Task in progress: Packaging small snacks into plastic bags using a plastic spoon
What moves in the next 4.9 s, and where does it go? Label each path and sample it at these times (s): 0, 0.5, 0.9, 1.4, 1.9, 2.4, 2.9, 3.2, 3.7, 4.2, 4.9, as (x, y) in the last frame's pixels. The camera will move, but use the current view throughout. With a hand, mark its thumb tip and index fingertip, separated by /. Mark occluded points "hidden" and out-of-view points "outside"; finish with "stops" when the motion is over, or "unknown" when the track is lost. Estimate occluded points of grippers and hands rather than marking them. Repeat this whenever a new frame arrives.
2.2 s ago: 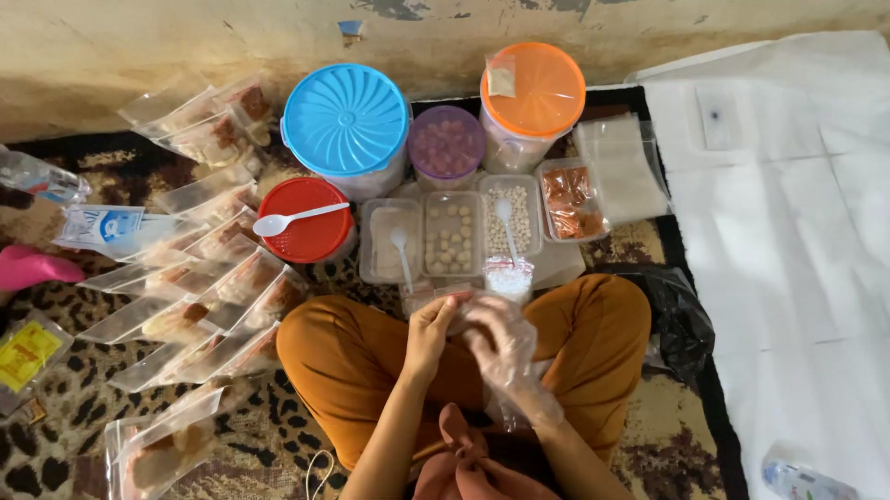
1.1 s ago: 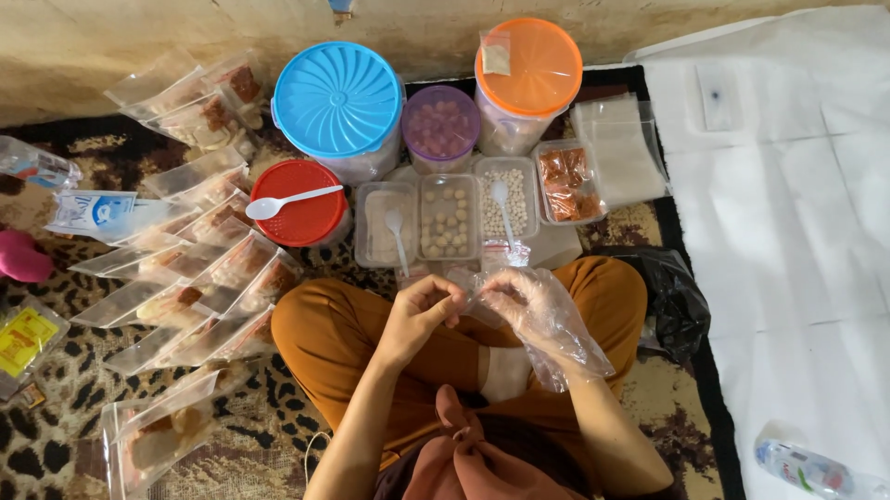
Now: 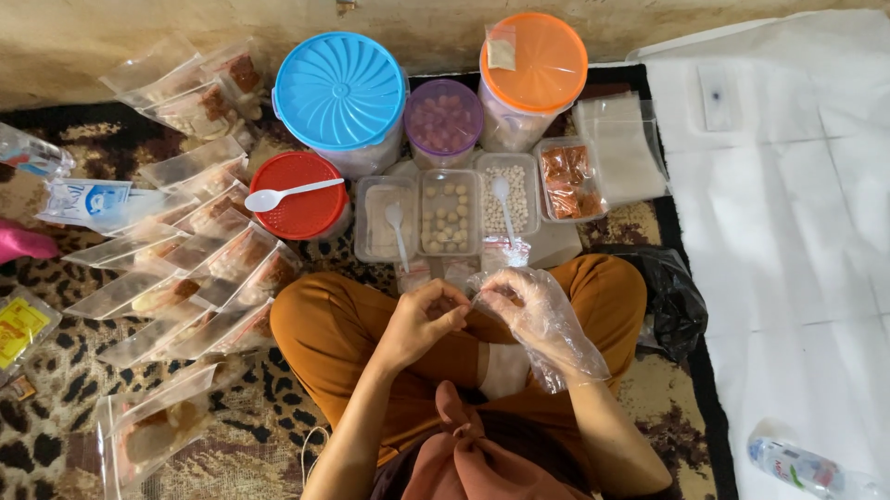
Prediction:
small clear plastic bag: (473, 293) (460, 281) (466, 296) (468, 296) (471, 308) (473, 313) (474, 311) (474, 310) (471, 303) (429, 262) (422, 248)
left hand: (467, 313)/(467, 306) (461, 296)/(463, 293) (463, 303)/(460, 302) (468, 318)/(459, 320) (484, 340)/(477, 293) (483, 339)/(477, 300) (481, 337)/(480, 298) (480, 336)/(480, 296) (479, 332)/(474, 292) (441, 261)/(427, 246) (434, 247)/(417, 237)
right hand: (483, 292)/(483, 289) (471, 305)/(465, 299) (465, 299)/(473, 297) (463, 307)/(471, 299) (481, 318)/(488, 301) (478, 318)/(484, 301) (481, 314)/(487, 299) (480, 306)/(487, 296) (477, 315)/(481, 295) (479, 265)/(482, 238) (496, 248)/(502, 235)

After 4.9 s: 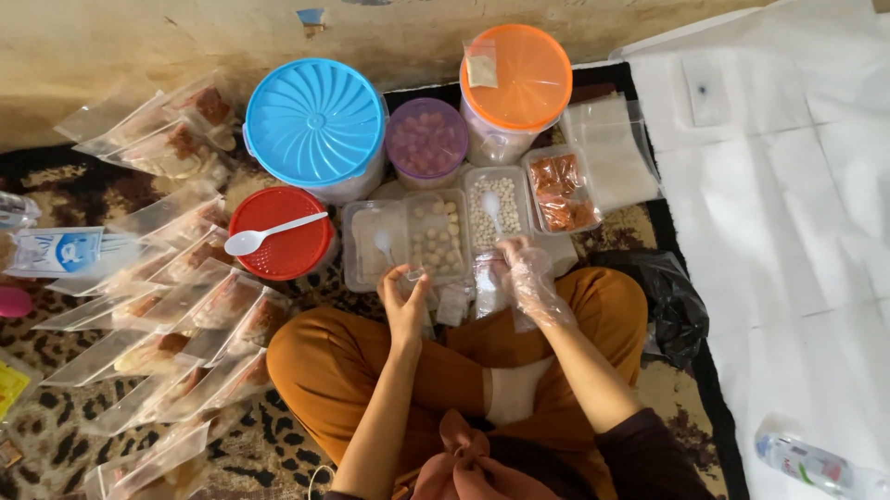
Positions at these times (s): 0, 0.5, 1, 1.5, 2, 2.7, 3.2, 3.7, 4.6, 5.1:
small clear plastic bag: (413, 279) (424, 266) (435, 270) hidden hidden (451, 283) stops
white plastic spoon: (495, 218) (495, 218) (495, 218) (495, 218) (494, 219) (493, 220) (532, 221) (505, 230) (504, 215) (501, 226)
clear rectangular container lid: (498, 207) (498, 207) (497, 207) (503, 209) (426, 144) stops
left hand: (425, 277)/(407, 268) (440, 270)/(420, 259) (459, 281)/(438, 260) (480, 316)/(478, 290) (474, 303)/(464, 285) (473, 289)/(450, 265) stops
right hand: (489, 267)/(494, 253) (497, 254)/(502, 248) (506, 262)/(508, 257) (509, 269)/(514, 264) (430, 202)/(436, 191) (509, 264)/(506, 255) (541, 224)/(539, 221) (499, 237)/(494, 238) (492, 220)/(490, 224) (495, 219)/(493, 218)

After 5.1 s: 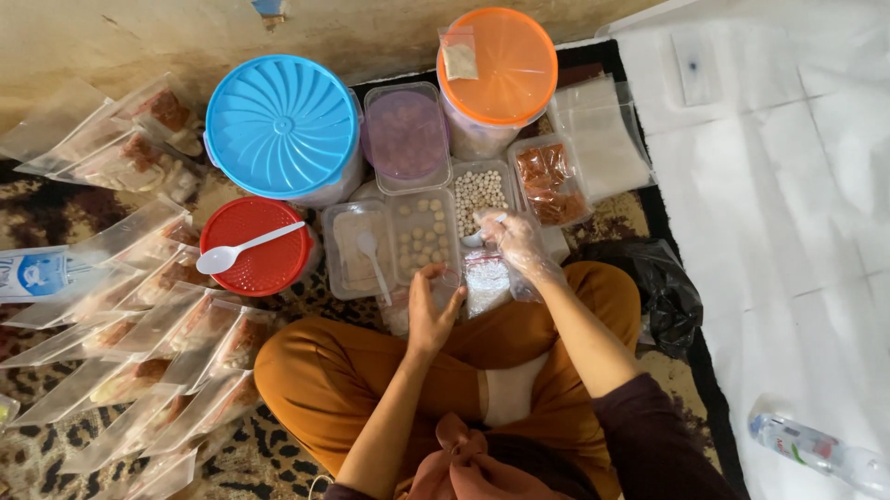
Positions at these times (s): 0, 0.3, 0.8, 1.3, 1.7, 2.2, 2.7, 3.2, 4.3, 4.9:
white plastic spoon: (489, 226) (507, 204) (496, 212) (510, 215) (510, 203) (485, 192) (478, 225) (516, 201) (512, 205) (504, 225)
right hand: (484, 219)/(481, 217) (512, 191)/(508, 197) (484, 203)/(485, 205) (498, 221)/(490, 213) (497, 203)/(493, 200) (480, 200)/(471, 190) (486, 239)/(477, 235) (517, 208)/(513, 201) (501, 205)/(500, 214) (493, 214)/(498, 224)

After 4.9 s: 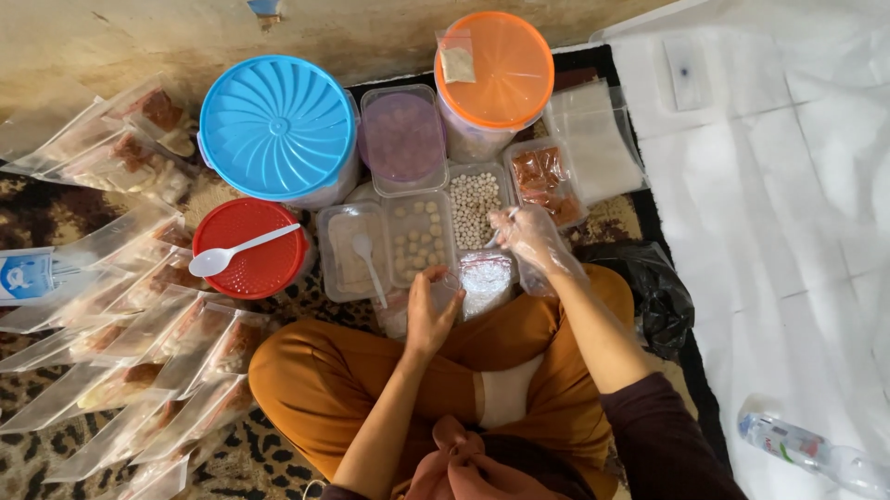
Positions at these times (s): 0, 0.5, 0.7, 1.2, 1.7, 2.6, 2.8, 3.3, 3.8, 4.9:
small clear plastic bag: (444, 287) (442, 288) (442, 287) (443, 288) (443, 288) (441, 274) (444, 265) (445, 254) (413, 239) (432, 253)
white plastic spoon: (502, 229) (501, 220) (486, 232) (502, 208) (489, 220) (520, 231) (525, 231) (480, 253) (517, 215) (522, 232)
left hand: (466, 294)/(444, 269) (465, 293)/(443, 270) (465, 294)/(443, 269) (465, 294)/(443, 269) (464, 294)/(443, 269) (458, 278)/(436, 255) (467, 272)/(443, 246) (468, 261)/(446, 236) (433, 248)/(409, 222) (453, 264)/(430, 236)
right hand: (491, 219)/(496, 228) (498, 198)/(498, 218) (479, 219)/(477, 231) (513, 193)/(502, 200) (477, 230)/(469, 220) (545, 229)/(528, 222) (544, 221)/(528, 223) (476, 255)/(475, 252) (513, 209)/(511, 213) (551, 226)/(529, 223)

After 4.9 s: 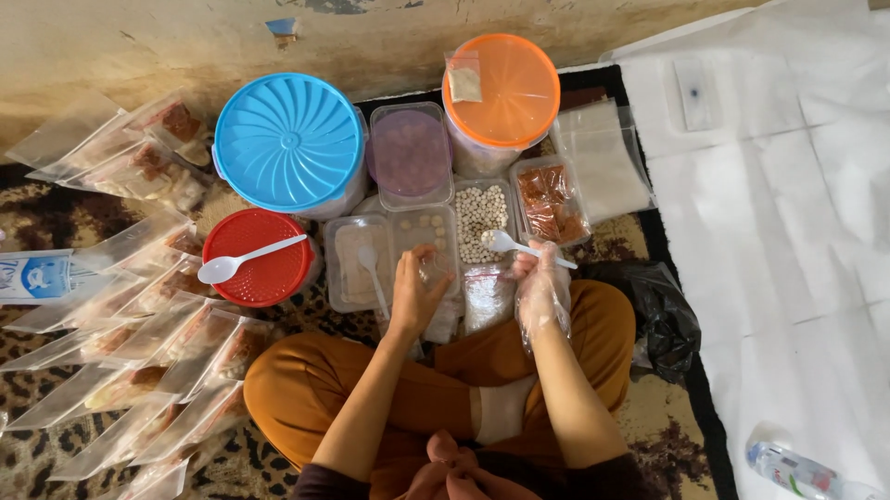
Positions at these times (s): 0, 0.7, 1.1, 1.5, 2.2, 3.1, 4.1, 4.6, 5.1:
white plastic spoon: (524, 249) (515, 242) (517, 237) (522, 221) (514, 239) (515, 240) (518, 245) stops
right hand: (553, 244)/(532, 240) (517, 237)/(506, 241) (511, 233)/(512, 234) (523, 230)/(518, 220) (518, 242)/(510, 237) (531, 237)/(520, 229) (530, 235)/(516, 241) (525, 250)/(522, 249) (534, 242)/(521, 242)

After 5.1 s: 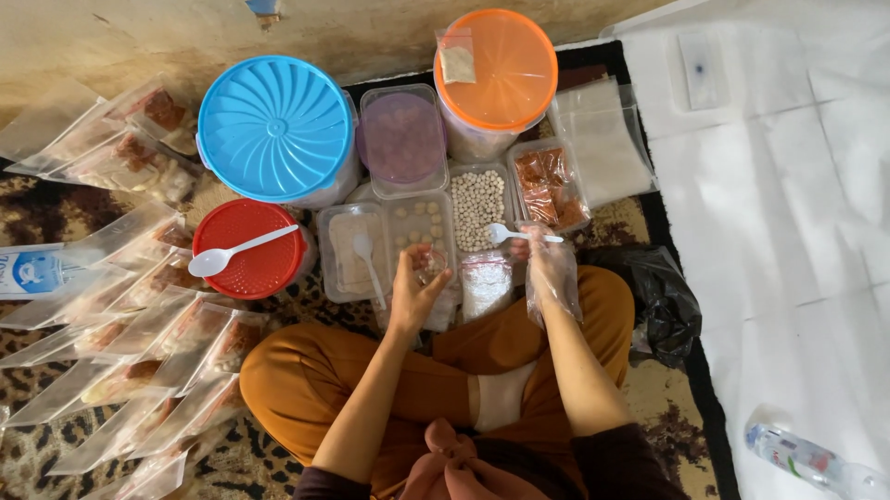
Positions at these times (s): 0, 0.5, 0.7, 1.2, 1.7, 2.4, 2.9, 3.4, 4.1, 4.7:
small clear plastic bag: (430, 265) (431, 265) (433, 265) (438, 266) (438, 267) (438, 268) (436, 267) (438, 268) (444, 277) (459, 348)
white plastic spoon: (519, 235) (523, 235) (523, 241) (495, 256) (508, 230) (514, 232) (511, 248) (504, 257) (475, 231) (475, 231)
left hand: (453, 273)/(429, 249) (454, 273)/(431, 249) (455, 274)/(434, 247) (459, 279)/(438, 247) (457, 281)/(437, 252) (457, 281)/(438, 251) (458, 280)/(438, 250) (459, 282)/(437, 253) (463, 293)/(444, 257) (465, 361)/(456, 348)
right hand: (532, 230)/(519, 230) (540, 227)/(526, 226) (544, 233)/(524, 234) (498, 253)/(484, 262) (509, 228)/(504, 224) (526, 227)/(515, 223) (533, 241)/(512, 238) (501, 266)/(496, 262) (459, 297)/(463, 280) (481, 354)/(476, 354)

